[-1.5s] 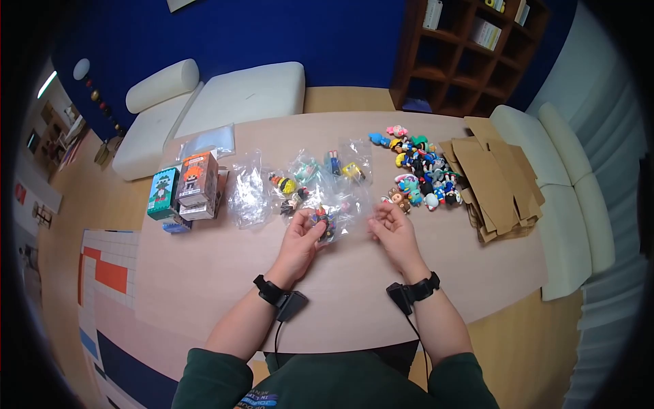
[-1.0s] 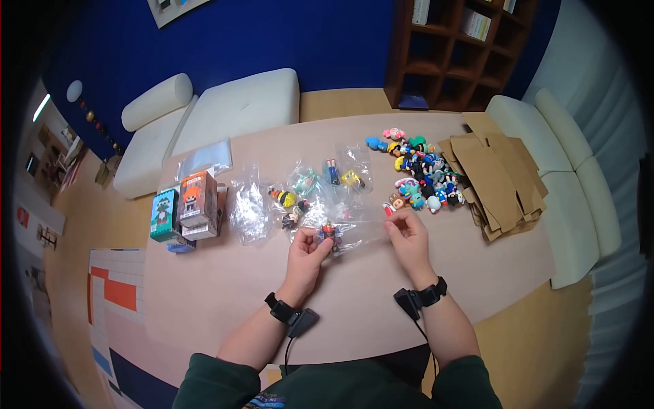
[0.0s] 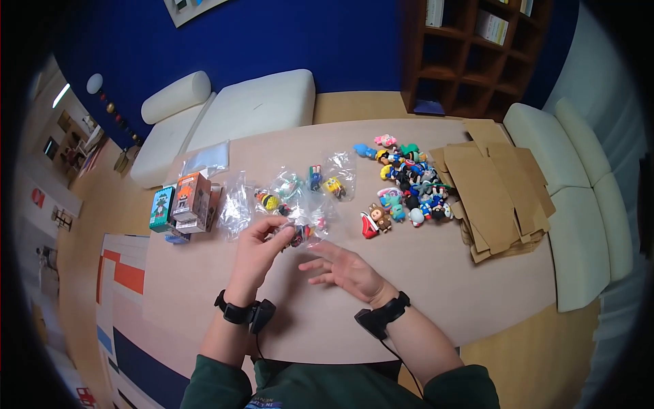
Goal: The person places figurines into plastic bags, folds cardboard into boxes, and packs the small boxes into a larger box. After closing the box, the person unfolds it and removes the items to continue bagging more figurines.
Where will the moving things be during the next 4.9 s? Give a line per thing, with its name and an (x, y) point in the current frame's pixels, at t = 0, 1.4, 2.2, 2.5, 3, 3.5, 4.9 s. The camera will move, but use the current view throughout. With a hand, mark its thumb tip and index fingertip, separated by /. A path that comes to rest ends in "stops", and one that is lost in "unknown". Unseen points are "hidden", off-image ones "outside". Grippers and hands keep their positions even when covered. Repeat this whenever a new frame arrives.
dark red and black figurine: (299, 234) (299, 250) (302, 247) (300, 247) (334, 213) (358, 205) (358, 205)
clear plastic bag: (311, 241) (308, 256) (317, 254) (314, 255) (226, 214) (240, 202) (240, 202)
clear plastic bag: hidden hidden hidden hidden (303, 233) (303, 233) (303, 262)
left hand: (289, 230)/(291, 226) (284, 238)/(287, 240) (280, 241)/(286, 236) (275, 240)/(282, 234) (210, 229)/(211, 224) (236, 233)/(238, 225) (304, 260)/(309, 262)
right hand: (333, 271)/(310, 245) (323, 265)/(309, 245) (318, 267)/(312, 246) (313, 268)/(309, 249) (337, 244)/(340, 218) (340, 243)/(352, 210) (317, 265)/(321, 262)

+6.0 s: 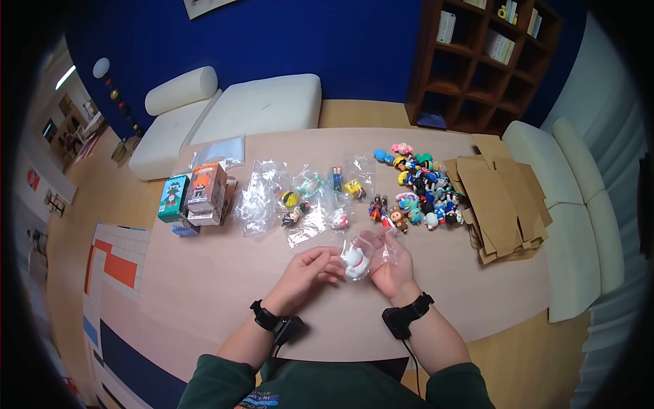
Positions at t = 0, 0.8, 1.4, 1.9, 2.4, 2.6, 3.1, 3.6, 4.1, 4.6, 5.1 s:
white cat figurine with red collar: (355, 262) (346, 244) (359, 243) (346, 257) (361, 234) (365, 230) (371, 223) stops
clear plastic bag: (368, 253) (362, 241) (351, 229) (344, 236) (255, 205) (270, 211) (270, 212) (252, 203) (250, 212) stops
white Hello Kitty figurine with pink bow: (339, 220) (339, 220) (339, 220) (339, 220) (339, 220) (339, 220) (339, 220) (339, 220) (341, 221) (327, 241) (317, 238)
clear plastic bag: (314, 225) (314, 225) (314, 225) (314, 225) (314, 225) (314, 225) (314, 225) (314, 225) (321, 223) (340, 242) (333, 239)
left hand: (329, 257)/(341, 251) (340, 237)/(340, 210) (326, 216)/(326, 194) (319, 227)/(323, 214) (234, 200)/(232, 188) (250, 229)/(249, 216) (272, 237)/(271, 229) (260, 207)/(258, 199) (345, 232)/(345, 210) (317, 226)/(327, 224) (301, 227)/(311, 225)
right hand: (389, 232)/(381, 233) (377, 233)/(357, 231) (378, 232)/(361, 231) (360, 245)/(343, 240) (369, 245)/(361, 228) (376, 235)/(366, 229) (380, 232)/(361, 228) (380, 232)/(362, 229) (380, 234)/(360, 228) (368, 238)/(360, 226) (355, 246)/(352, 248)

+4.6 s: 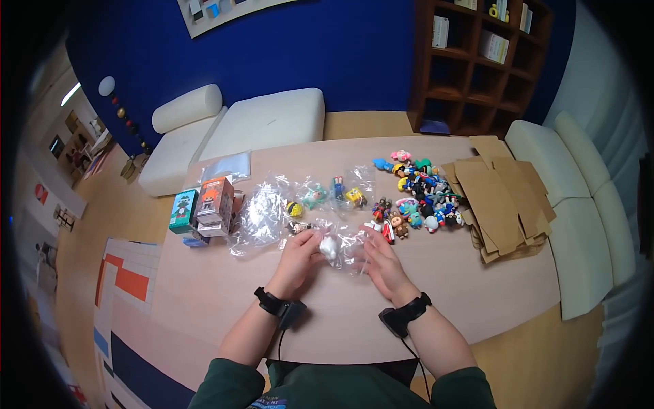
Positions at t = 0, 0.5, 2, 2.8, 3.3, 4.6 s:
white Hello Kitty figurine with pink bow: (329, 246) (320, 245) (369, 252) (365, 211) stops
clear plastic bag: (342, 248) (336, 245) (307, 236) (256, 224) stops
spiky dark-haired figurine: (299, 227) (299, 227) (299, 227) (299, 227) (314, 239) (338, 261)
clear plastic bag: hidden hidden hidden (313, 236) (321, 249) (336, 255)
left hand: (319, 233)/(329, 231) (304, 235)/(314, 233) (269, 217)/(275, 213) (334, 261)/(324, 251) (335, 265)/(326, 266) (313, 236)/(319, 236)
right hand: (368, 242)/(360, 231) (356, 251)/(353, 253) (375, 238)/(357, 235) (373, 242)/(350, 237) (354, 253)/(348, 245) (364, 246)/(348, 246)

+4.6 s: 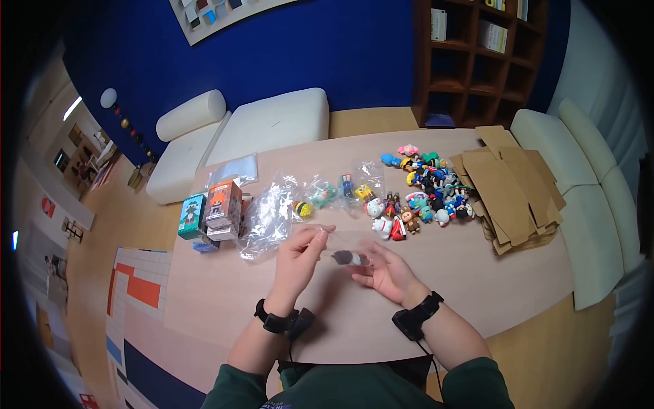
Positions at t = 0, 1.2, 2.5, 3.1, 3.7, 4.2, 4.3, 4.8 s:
spiky dark-haired figurine: (349, 259) (355, 227) stops
clear plastic bag: (347, 254) (264, 200) (275, 209) stops
blue and green figurine: (346, 186) (346, 186) (345, 186) (359, 257) (324, 242) (328, 248) stops
clear plastic bag: (347, 195) (347, 195) (346, 193) (349, 266) (329, 257) (336, 265) (335, 265) (336, 259)
left hand: (323, 235)/(329, 235) (258, 220)/(257, 207) (343, 196)/(334, 177) (340, 271)/(345, 245) (313, 246)/(321, 241) (311, 245)/(323, 239) (309, 246)/(319, 241) (306, 247)/(316, 231)
right hand: (375, 243)/(359, 243) (380, 243)/(372, 239) (370, 250)/(362, 246) (359, 258)/(352, 254) (355, 258)/(352, 250) (357, 260)/(361, 239) (354, 263)/(361, 242) (358, 262)/(352, 253)

